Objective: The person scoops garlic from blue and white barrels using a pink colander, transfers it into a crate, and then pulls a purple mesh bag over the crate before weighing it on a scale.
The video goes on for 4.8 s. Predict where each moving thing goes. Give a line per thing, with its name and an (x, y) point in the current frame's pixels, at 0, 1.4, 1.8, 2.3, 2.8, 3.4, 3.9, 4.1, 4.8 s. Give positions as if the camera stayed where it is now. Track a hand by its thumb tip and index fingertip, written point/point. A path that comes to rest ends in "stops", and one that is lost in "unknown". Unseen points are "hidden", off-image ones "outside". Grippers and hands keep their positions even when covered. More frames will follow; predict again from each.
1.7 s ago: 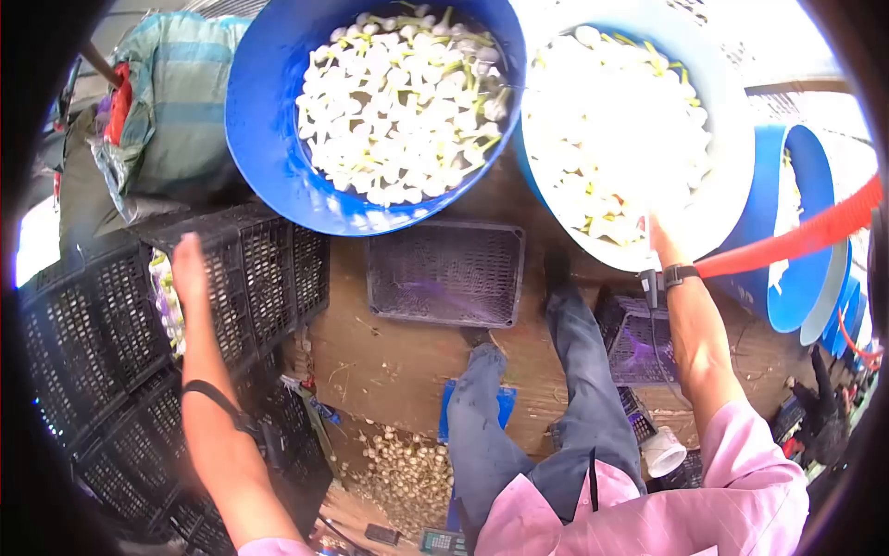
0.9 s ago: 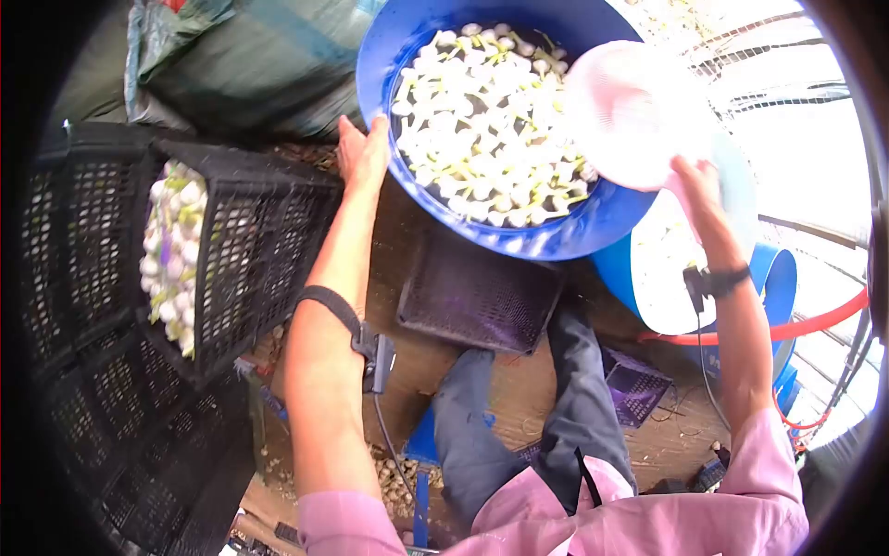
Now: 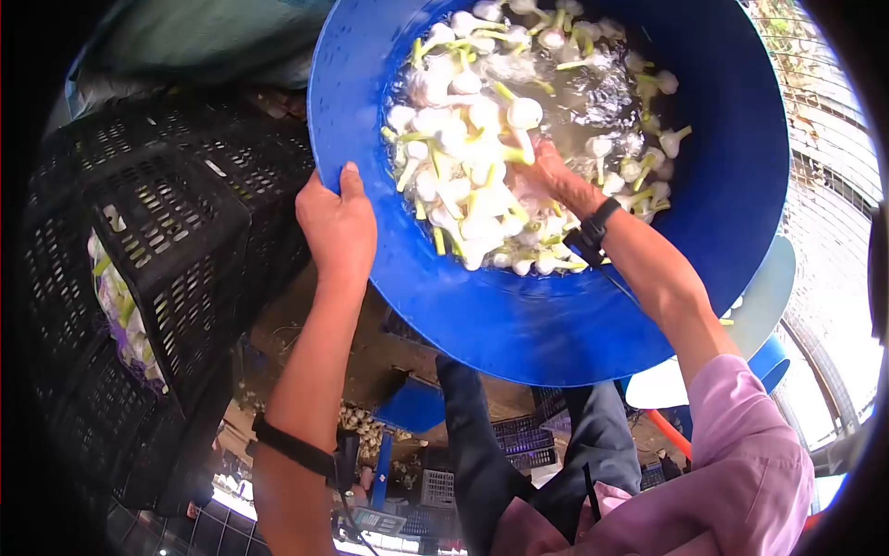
pink plastic colander: (465, 160) (465, 458) (478, 406) (452, 458) (631, 51) (528, 218) (521, 238) (525, 251) (540, 390)
left hand: (355, 167)/(354, 160) (382, 487)/(397, 443) (432, 384)/(450, 377) (330, 431)/(348, 394) (375, 201)/(353, 194) (382, 188)/(360, 186) (371, 197)/(350, 192) (366, 208)/(352, 194) (434, 456)/(417, 403)
right hand: (501, 158)/(499, 148) (510, 487)/(494, 469) (501, 394)/(501, 404) (509, 485)/(506, 460) (677, 75)/(676, 33) (571, 194)/(553, 173) (558, 222)/(552, 198) (572, 244)/(562, 218) (602, 428)/(595, 410)

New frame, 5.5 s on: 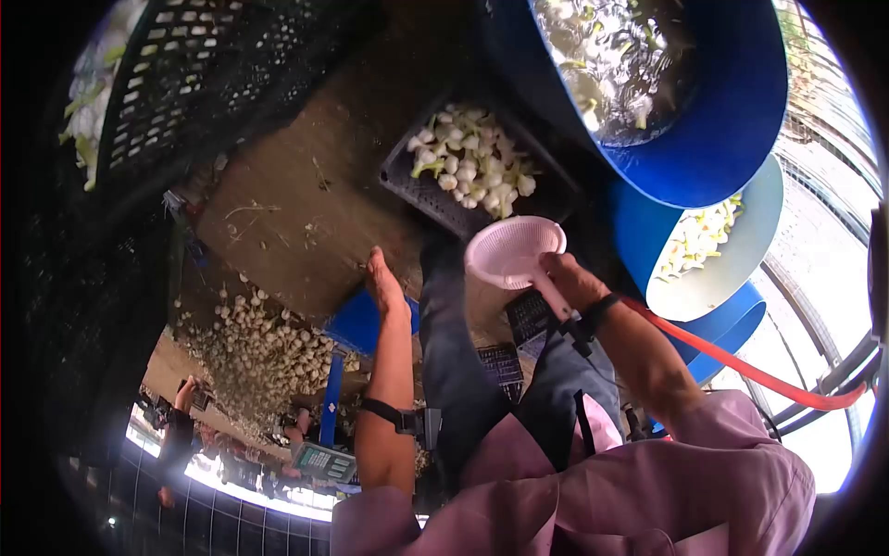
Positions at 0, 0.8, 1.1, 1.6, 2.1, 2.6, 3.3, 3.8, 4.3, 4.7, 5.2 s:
pink plastic colander: (515, 252) (718, 64) outside (527, 54) (575, 77) (628, 103) (597, 217) (527, 223) (556, 236) (722, 31) (560, 68)
left hand: (374, 249)/(375, 251) outside outside outside outside (587, 12)/outside (530, 279)/(459, 218) (425, 257)/(410, 262) (359, 148)/(346, 148) outside outside
right hand: (531, 275)/(528, 266) (733, 85)/(750, 88) outside (567, 35)/(556, 24) (617, 88)/(612, 88) (655, 105)/(646, 106) (668, 241)/(634, 235) (533, 235)/(538, 233) (616, 275)/(623, 216) (752, 50)/(752, 26) (606, 69)/(592, 53)

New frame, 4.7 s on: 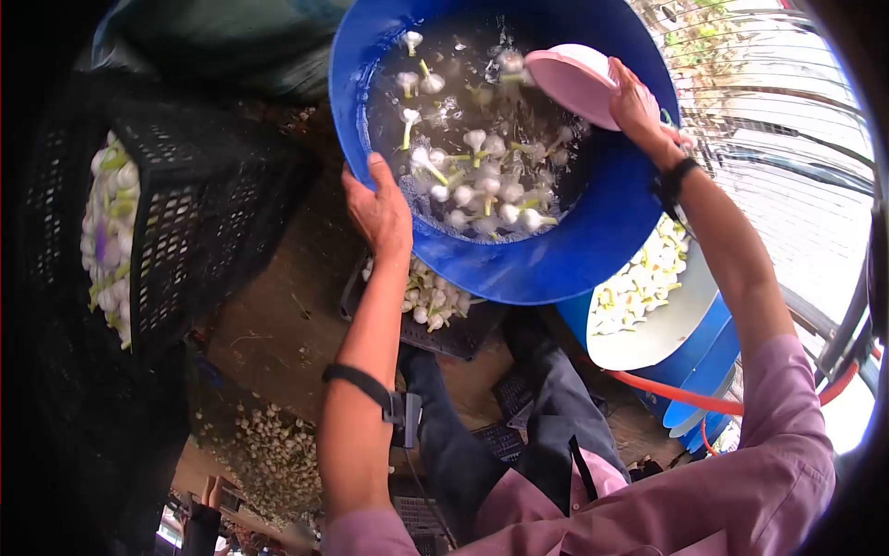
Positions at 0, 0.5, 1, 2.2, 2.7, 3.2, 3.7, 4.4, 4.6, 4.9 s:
pink plastic colander: (583, 86) (462, 181) (461, 189) (480, 313) (462, 333) (631, 352) (649, 280) (590, 243) (607, 237) (618, 240)
left hand: (377, 155)/(355, 158) (389, 144)/(369, 152) (380, 153)/(366, 154) (314, 389)/(318, 372) (424, 306)/(410, 285) (413, 297)/(405, 278) (420, 196)/(383, 184) (414, 201)/(371, 187) (399, 202)/(358, 186) (410, 202)/(368, 183)
right hand: (620, 88)/(615, 59) (504, 165)/(489, 154) (515, 186)/(498, 180) (481, 339)/(501, 313) (488, 357)/(486, 328) (633, 394)/(655, 379) (652, 303)/(667, 296) (606, 255)/(601, 250) (623, 260)/(613, 255) (631, 264)/(625, 258)

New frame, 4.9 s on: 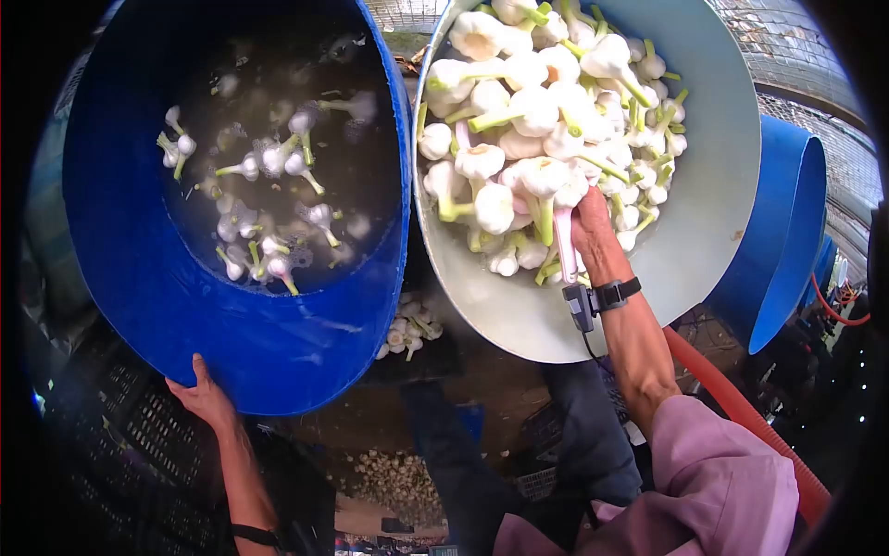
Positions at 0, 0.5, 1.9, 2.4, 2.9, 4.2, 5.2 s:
pink plastic colander: (525, 139) (570, 128) (423, 393) (636, 194) (515, 169) (539, 172) (435, 358)
left hand: (192, 354)/(170, 359) (193, 352)/(169, 359) (243, 458)/(244, 438) (182, 357)/(168, 361) (184, 347)/(172, 356) (191, 351)/(177, 358) (277, 446)/(286, 427)
right hand: (571, 165)/(560, 157) (616, 178)/(599, 162) (461, 415)/(455, 382) (656, 220)/(676, 192) (548, 184)/(546, 173) (593, 217)/(583, 181) (459, 380)/(466, 351)

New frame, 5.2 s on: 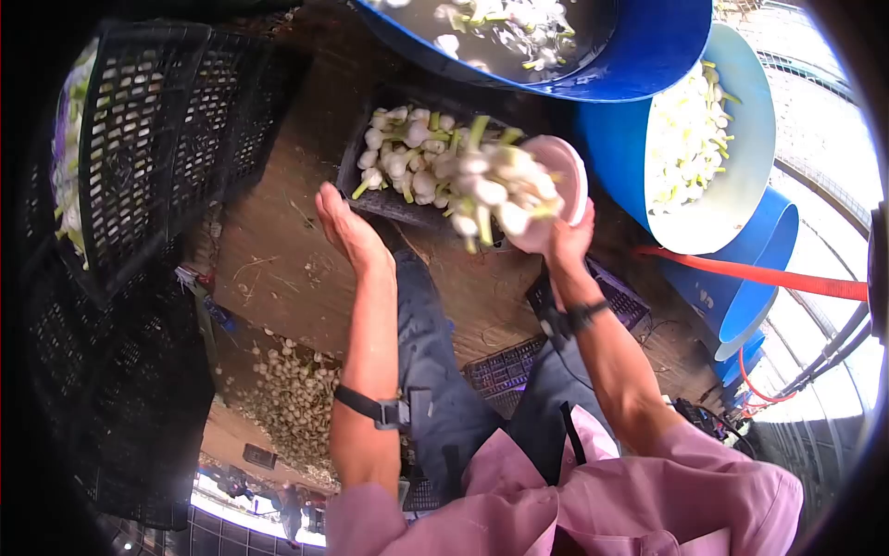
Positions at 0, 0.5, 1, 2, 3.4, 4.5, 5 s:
pink plastic colander: (545, 192) (604, 203) (677, 147) (658, 111) (517, 213) (638, 210) hidden
left hand: (327, 189)/(323, 193) (323, 80)/(286, 100) outside outside (423, 205)/(388, 205) (420, 167)/(390, 146) (362, 134)/(353, 130)
right hand: (560, 219)/(578, 195) (641, 255)/(663, 211) (684, 174)/(692, 169) (669, 147)/(666, 138) (537, 234)/(549, 208) (671, 259)/(679, 230) (563, 210)/(579, 197)

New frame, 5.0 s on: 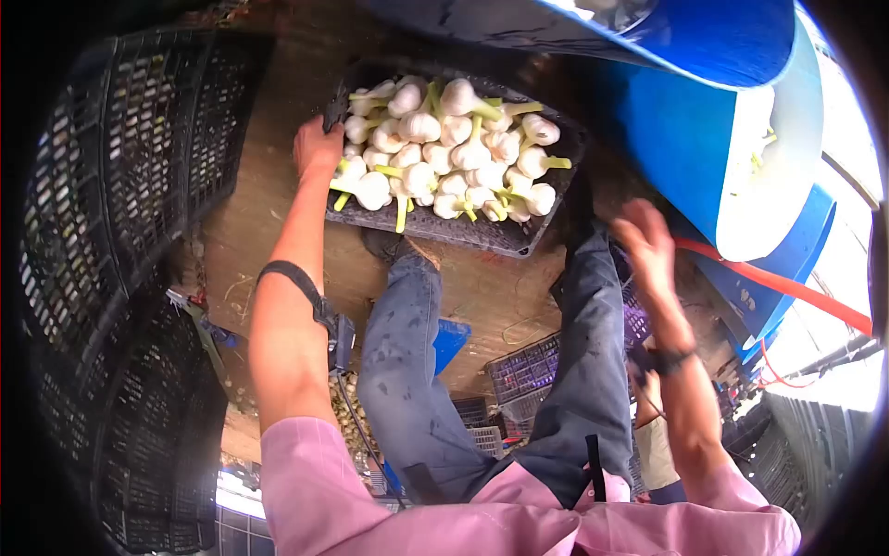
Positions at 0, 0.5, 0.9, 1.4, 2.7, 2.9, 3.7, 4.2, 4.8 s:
shallow dark purple crate: (447, 156) (432, 178) (413, 251) (376, 379) (374, 405) stops
left hand: (340, 125)/(329, 121) (312, 260)/(311, 264) (405, 358)/(411, 355) (470, 453)/(475, 450) outside (392, 503)/(385, 506) outside outside/(557, 555) (420, 461)/(421, 460)
right hand: (621, 221)/(636, 200) (540, 134)/(536, 145) (295, 220)/(325, 194) (235, 427)/(235, 399) (156, 325)/(212, 191) (245, 106)/(351, 31) outside unknown

